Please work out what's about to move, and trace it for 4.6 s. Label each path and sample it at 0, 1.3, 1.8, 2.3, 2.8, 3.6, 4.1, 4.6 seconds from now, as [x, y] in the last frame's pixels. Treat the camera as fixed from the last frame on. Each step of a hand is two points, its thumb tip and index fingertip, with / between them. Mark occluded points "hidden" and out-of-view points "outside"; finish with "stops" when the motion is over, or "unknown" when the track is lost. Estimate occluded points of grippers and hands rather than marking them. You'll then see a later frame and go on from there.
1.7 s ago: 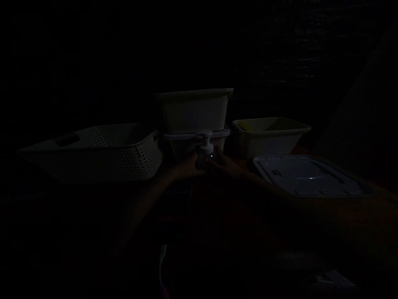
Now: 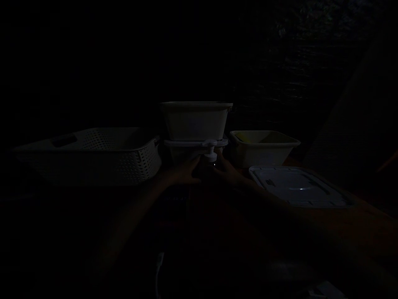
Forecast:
small pump dispenser bottle: [210, 164] [208, 166] [208, 166] [207, 164] [208, 163] [193, 86] hidden hidden
left hand: [203, 182]/[207, 156] [202, 183]/[205, 159] [202, 183]/[205, 160] [201, 182]/[203, 161] [201, 177]/[205, 164] [178, 116]/[180, 111] [181, 116]/[180, 111] [178, 121]/[180, 110]
right hand: [209, 167]/[210, 148] [214, 155]/[208, 156] [214, 154]/[208, 156] [206, 173]/[205, 156] [209, 177]/[209, 152] [195, 101]/[197, 69] unknown

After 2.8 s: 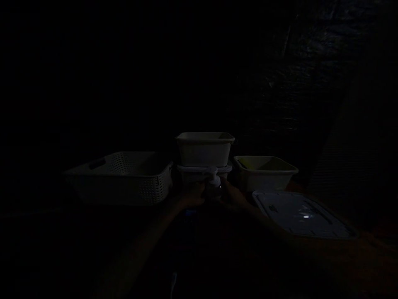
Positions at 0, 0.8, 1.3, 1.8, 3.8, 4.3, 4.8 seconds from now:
small pump dispenser bottle: [215, 187] [203, 124] hidden hidden hidden hidden hidden
white capped bottle with dark label band: hidden hidden hidden hidden hidden [143, 139] [202, 168]
left hand: [208, 200]/[212, 187] [190, 146]/[192, 141] [192, 146]/[191, 141] [189, 149]/[192, 141] unknown
right hand: [215, 200]/[216, 177] [204, 135]/[207, 112] unknown

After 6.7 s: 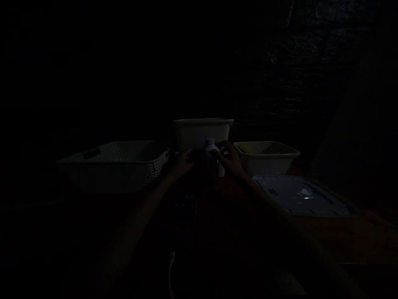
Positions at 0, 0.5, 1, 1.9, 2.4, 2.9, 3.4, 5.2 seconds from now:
left hand: [198, 161]/[199, 152] [201, 164]/[198, 150] [211, 180]/[210, 159] [208, 179]/[206, 164] stops
right hand: [214, 151]/[216, 148] [209, 154]/[214, 144] [211, 153]/[213, 143] [210, 154]/[213, 143] stops

